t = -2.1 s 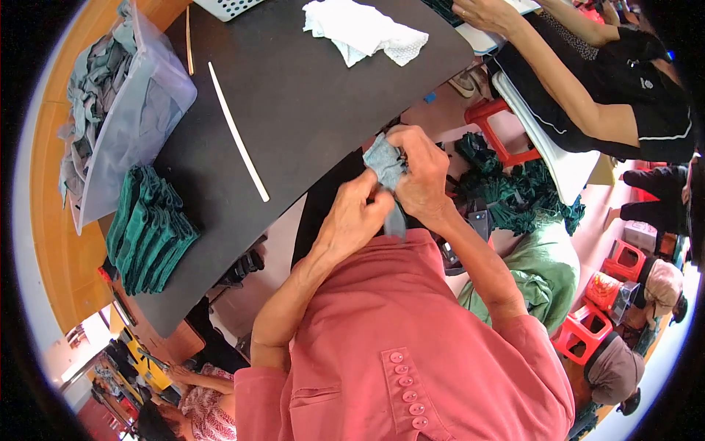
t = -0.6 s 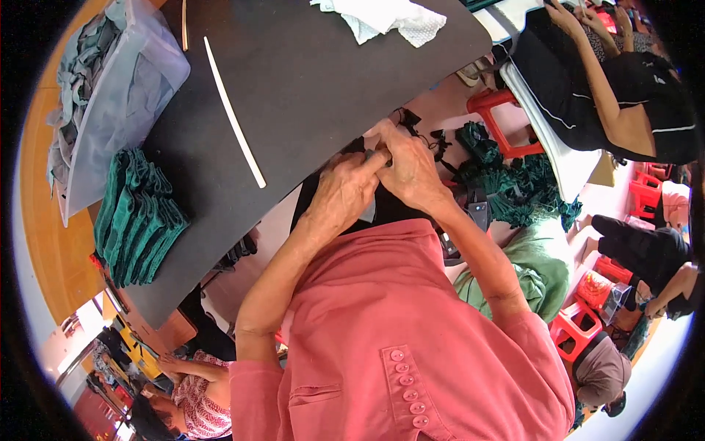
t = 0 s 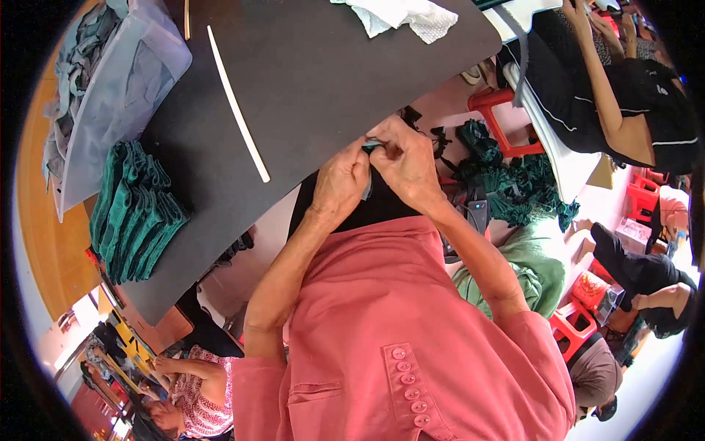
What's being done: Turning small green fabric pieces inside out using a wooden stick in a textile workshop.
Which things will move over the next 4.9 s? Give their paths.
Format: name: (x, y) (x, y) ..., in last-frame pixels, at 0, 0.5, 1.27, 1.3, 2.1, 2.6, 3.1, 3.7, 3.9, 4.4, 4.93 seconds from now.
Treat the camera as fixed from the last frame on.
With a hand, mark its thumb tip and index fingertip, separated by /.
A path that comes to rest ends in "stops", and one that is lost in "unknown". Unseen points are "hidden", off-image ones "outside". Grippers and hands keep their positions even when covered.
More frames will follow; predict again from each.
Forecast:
small green fabric piece with gray reverse side: (370, 152) (365, 151) (383, 164) (383, 164) (374, 175) (374, 166) (361, 201) (354, 175) (355, 170) (372, 175) (366, 166)
left hand: (357, 153)/(363, 136) (347, 156)/(350, 135) (359, 180)/(361, 155) (359, 179)/(359, 150) (368, 174)/(367, 186) (356, 187)/(347, 164) (330, 206)/(348, 189) (352, 185)/(348, 171) (345, 171)/(346, 169) (364, 177)/(361, 165) (352, 180)/(353, 173)
right hand: (377, 152)/(377, 133) (370, 146)/(369, 135) (417, 159)/(403, 152) (418, 157)/(404, 150) (396, 173)/(384, 146) (386, 156)/(379, 155) (388, 159)/(381, 142) (367, 176)/(358, 162) (372, 176)/(357, 156) (383, 172)/(373, 147) (381, 166)/(372, 140)

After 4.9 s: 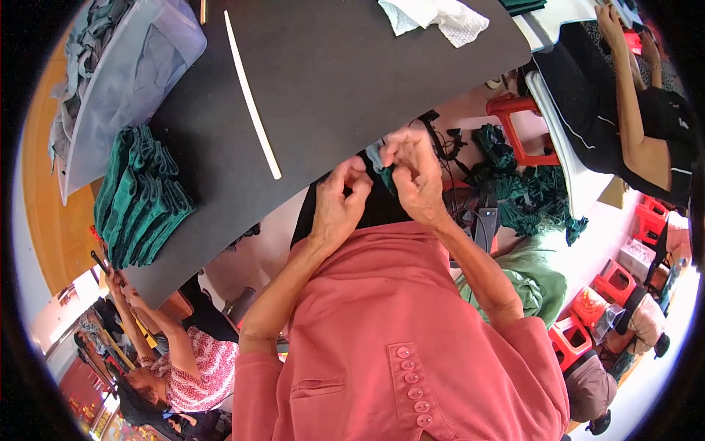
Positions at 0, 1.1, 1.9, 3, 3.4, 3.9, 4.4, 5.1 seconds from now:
small green fabric piece with gray reverse side: (381, 165) (377, 177) (365, 173) (371, 167) (372, 173) (369, 166) (367, 173) (364, 183)
left hand: (365, 178)/(367, 171) (364, 173)/(371, 174) (353, 171)/(352, 167) (362, 176)/(361, 165) (360, 176)/(361, 176) (362, 176)/(360, 167) (363, 183)/(363, 167) (353, 177)/(354, 165)
right hand: (396, 167)/(389, 140) (392, 167)/(379, 144) (371, 180)/(365, 172) (376, 167)/(372, 164) (378, 171)/(374, 171) (377, 173)/(373, 167) (387, 178)/(376, 170) (371, 186)/(370, 172)

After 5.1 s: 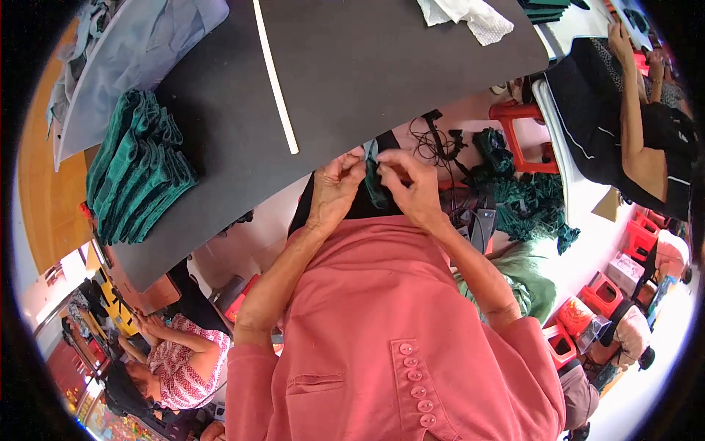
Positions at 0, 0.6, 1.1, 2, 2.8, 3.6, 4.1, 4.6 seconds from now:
small green fabric piece with gray reverse side: (372, 172) (383, 170) (361, 170) (389, 167) (396, 138) (366, 149) (376, 159) (387, 167)
left hand: (361, 165)/(363, 153) (372, 169)/(376, 167) (359, 154)/(367, 169) (385, 181)/(384, 188) (351, 146)/(365, 173) (363, 147)/(358, 142) (368, 162)/(366, 165) (357, 136)/(372, 142)
right hand: (379, 176)/(380, 161) (383, 155)/(382, 153) (376, 156)/(375, 155) (384, 149)/(382, 140) (393, 155)/(396, 136) (380, 140)/(382, 129) (380, 154)/(380, 144) (393, 153)/(390, 142)

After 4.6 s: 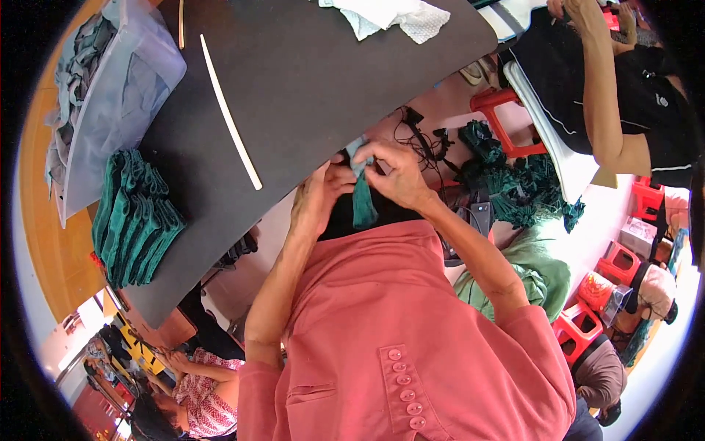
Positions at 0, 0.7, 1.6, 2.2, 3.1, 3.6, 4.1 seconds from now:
small green fabric piece with gray reverse side: (361, 182) (370, 161) (359, 165) (360, 164) (364, 172) stops
left hand: (327, 158)/(344, 160) (364, 153)/(379, 148) (353, 137)/(360, 134) (350, 143)/(362, 145) (360, 164)/(369, 167) (368, 180)/(363, 170) (356, 180)/(355, 172)
right hand: (365, 168)/(359, 158) (362, 151)/(372, 128) (367, 157)/(366, 124) (363, 159)/(361, 132) (363, 164)/(366, 142) (365, 164)/(367, 151) (365, 168)/(369, 153)

